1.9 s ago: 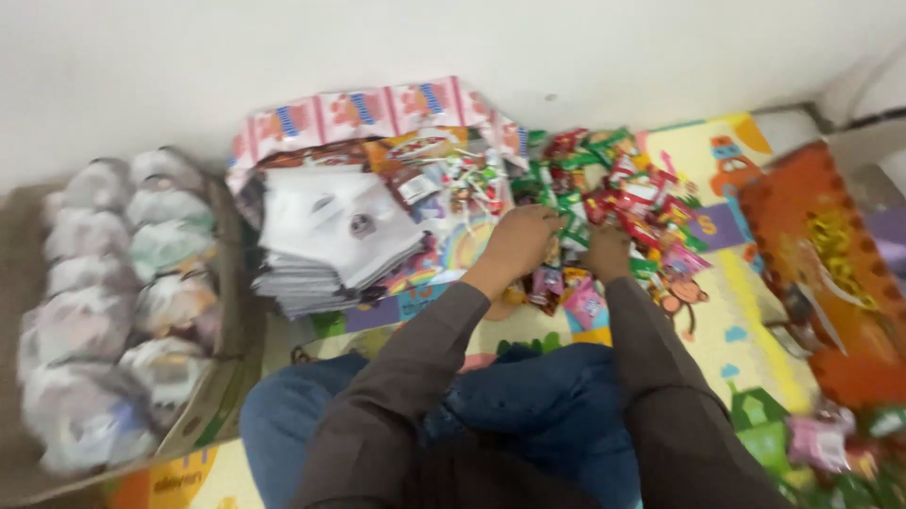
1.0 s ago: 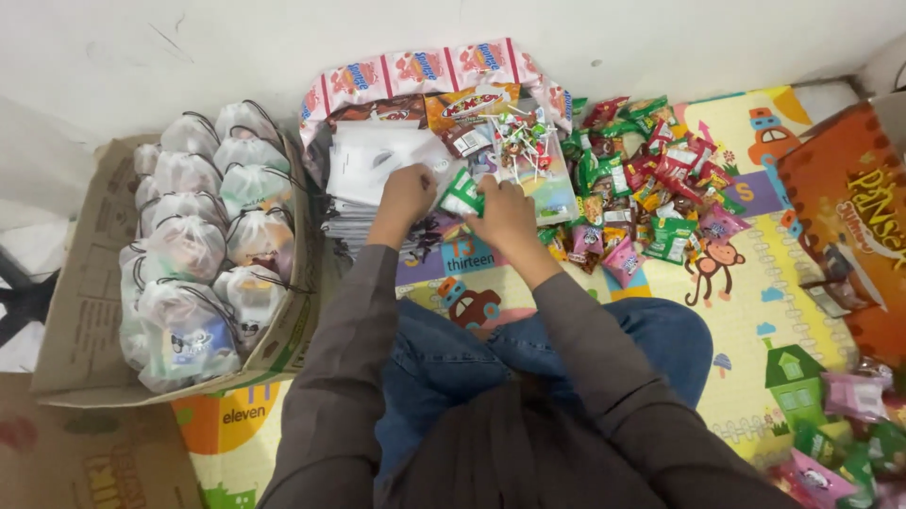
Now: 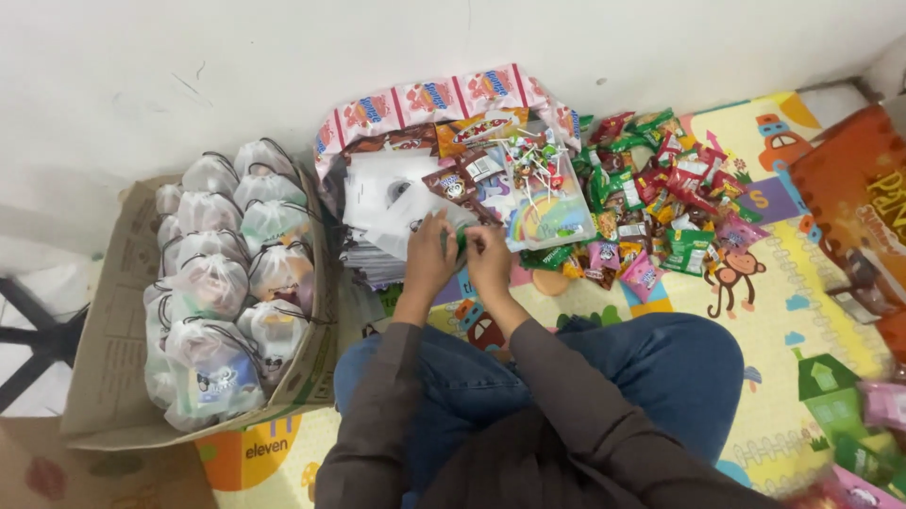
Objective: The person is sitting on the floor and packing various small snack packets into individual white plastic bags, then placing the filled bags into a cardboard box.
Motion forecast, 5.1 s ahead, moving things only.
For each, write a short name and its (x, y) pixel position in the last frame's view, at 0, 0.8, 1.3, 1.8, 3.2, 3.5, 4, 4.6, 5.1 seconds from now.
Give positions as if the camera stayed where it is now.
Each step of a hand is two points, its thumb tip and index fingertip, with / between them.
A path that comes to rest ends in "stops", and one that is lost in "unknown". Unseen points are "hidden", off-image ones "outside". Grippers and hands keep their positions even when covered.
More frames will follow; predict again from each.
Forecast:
green and white snack packet: (446, 229) (416, 205) (413, 198) (411, 203) hidden hidden hidden hidden hidden
brown snack packet: (481, 167) (481, 167) (481, 167) (488, 167) (462, 244) (447, 236) hidden hidden hidden
left hand: (453, 234)/(452, 235) (452, 234)/(452, 217) (452, 238)/(442, 214) (441, 234)/(433, 229) (440, 233)/(437, 234) (446, 239)/(444, 240) (447, 240)/(444, 239) (429, 212)/(424, 196) (502, 195)/(502, 173)
right hand: (468, 242)/(467, 232) (458, 250)/(453, 249) (461, 249)/(453, 244) (487, 191)/(486, 177) (459, 251)/(469, 248) (451, 236)/(464, 234) (439, 239)/(432, 234) (440, 243)/(434, 239) (542, 227)/(531, 217)

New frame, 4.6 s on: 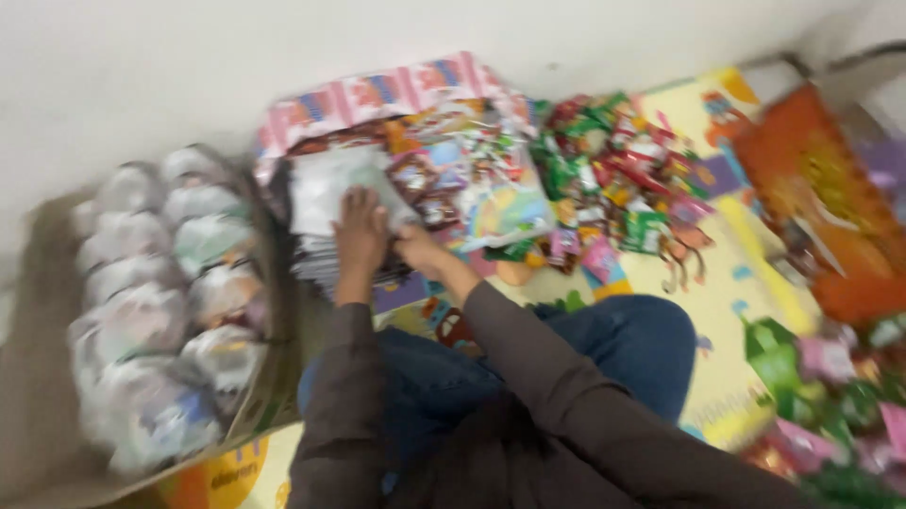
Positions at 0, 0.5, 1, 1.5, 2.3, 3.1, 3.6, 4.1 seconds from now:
small orange candy packet: hidden hidden hidden hidden (490, 165) (423, 242) (425, 234) (419, 218)
left hand: (381, 208)/(375, 192) (454, 187)/(452, 165) (613, 235)/(624, 215) (595, 218)/(601, 197) (493, 179)/(481, 171) (404, 235)/(396, 226) (397, 234)/(397, 225) (393, 244)/(396, 192)
right hand: (396, 239)/(390, 235) (496, 217)/(484, 207) (601, 215)/(603, 204) (606, 231)/(592, 210) (480, 209)/(475, 203) (425, 240)/(441, 235) (432, 226)/(445, 223) (420, 216)/(436, 216)

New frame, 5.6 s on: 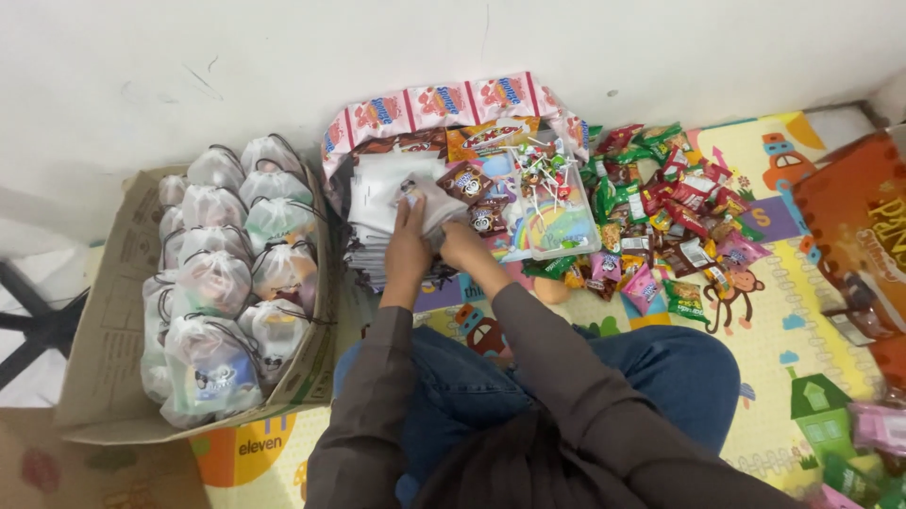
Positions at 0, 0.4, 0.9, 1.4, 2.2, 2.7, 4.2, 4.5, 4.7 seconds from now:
white drawstring plastic bag: (423, 202) (428, 205) (414, 203) (424, 204) (422, 214) (424, 198) (432, 192) (411, 205) (360, 203)
lollipop with white stick: hidden hidden (548, 174) (444, 232) hidden hidden hidden hidden hidden
left hand: (420, 242)/(422, 200) (444, 231)/(423, 191) (470, 224)/(475, 206) (434, 218)/(432, 204) (415, 264)/(399, 256) (379, 249)/(379, 248) (422, 226)/(411, 216) (404, 235)/(360, 206) (381, 251)/(318, 207)
right hand: (447, 243)/(441, 232) (545, 186)/(543, 180) (541, 178)/(549, 173) (446, 220)/(455, 221) (472, 229)/(464, 221) (481, 176)/(482, 190) (425, 213)/(461, 164) (411, 217)/(430, 191) (356, 220)/(369, 192)

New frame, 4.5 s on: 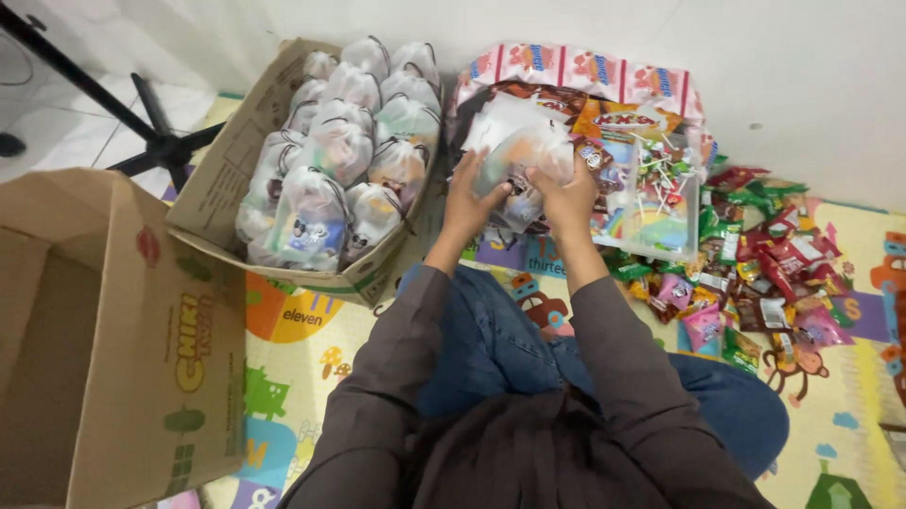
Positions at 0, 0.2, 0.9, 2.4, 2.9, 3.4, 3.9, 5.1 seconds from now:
white drawstring plastic bag: (527, 160) (487, 139) (290, 32) (317, 55) stops
white drawstring plastic bag: (498, 122) (498, 122) (498, 122) (509, 140) (549, 182) (564, 184) (563, 178) (563, 156)
left hand: (510, 185)/(479, 145) (487, 190)/(453, 127) (316, 77)/(253, 19) (483, 169)/(495, 151) (518, 193)/(526, 182) (540, 202)/(537, 200) (560, 173)/(562, 159) (734, 196)/(746, 188)
right hand: (524, 170)/(550, 152) (478, 152)/(499, 131) (376, 116)/(389, 79) (534, 166)/(534, 164) (543, 202)/(552, 204) (557, 186)/(557, 198) (572, 196)/(585, 179) (725, 232)/(725, 224)

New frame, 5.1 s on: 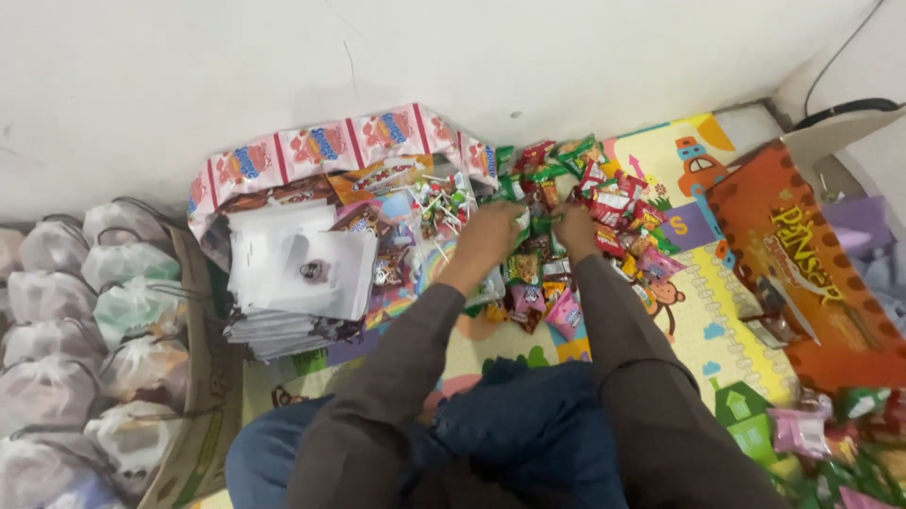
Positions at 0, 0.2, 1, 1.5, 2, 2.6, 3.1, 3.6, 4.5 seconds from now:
white drawstring plastic bag: (326, 271) (326, 271) (339, 269) (332, 289) (325, 307) (332, 285) (310, 284) (307, 282) (329, 295)
green and white snack packet: hidden hidden (421, 266) (408, 281) (388, 262) (342, 270) (319, 263) (312, 264) hidden
brown snack packet: (360, 221) (360, 221) (360, 221) (360, 221) (360, 221) (360, 221) (377, 229) (370, 232) (378, 308)
left hand: (515, 226)/(524, 211) (463, 220)/(471, 204) (371, 278)/(370, 271) (358, 291)/(358, 277) (379, 305)/(384, 280) (361, 306)/(368, 283) (326, 287)/(324, 272) (319, 282)/(315, 271) (364, 306)/(373, 296)
right hand: (555, 224)/(552, 216) (570, 200)/(570, 190) (434, 273)/(461, 246) (424, 284)/(439, 257) (393, 272)/(412, 265) (377, 265)/(368, 284) (385, 236)/(384, 214) (387, 246)/(370, 229) (386, 312)/(374, 300)

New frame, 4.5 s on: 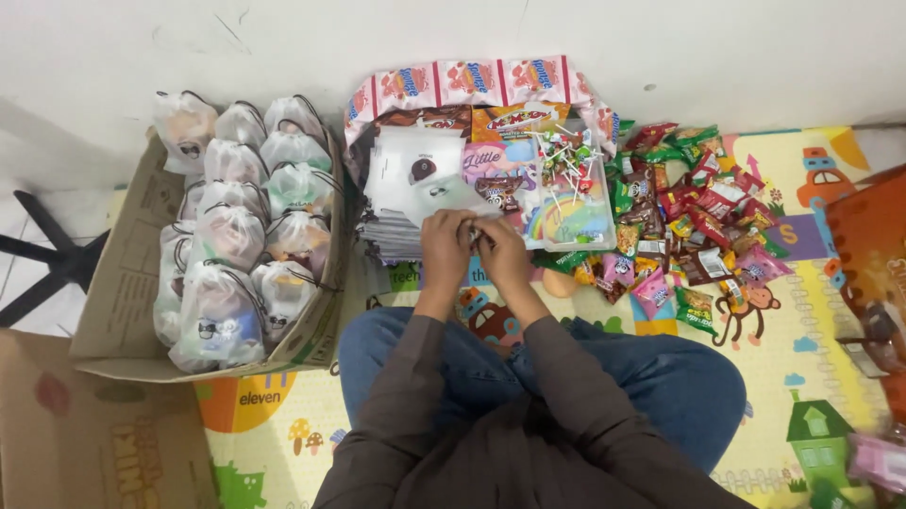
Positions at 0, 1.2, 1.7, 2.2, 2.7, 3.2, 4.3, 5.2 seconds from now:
small orange candy packet: hidden hidden hidden hidden hidden hidden (513, 219) (485, 226)
left hand: (465, 223)/(476, 216) (470, 225)/(472, 214) (455, 205)/(450, 188) (451, 214)/(451, 203) (611, 217)/(621, 202) (685, 244)/(698, 230) (471, 196)/(474, 188) (450, 214)/(448, 214)
right hand: (478, 237)/(470, 223) (464, 220)/(452, 222) (463, 230)/(457, 225) (551, 197)/(548, 189) (615, 213)/(613, 206) (654, 235)/(658, 218) (524, 255)/(518, 239) (488, 253)/(483, 249)

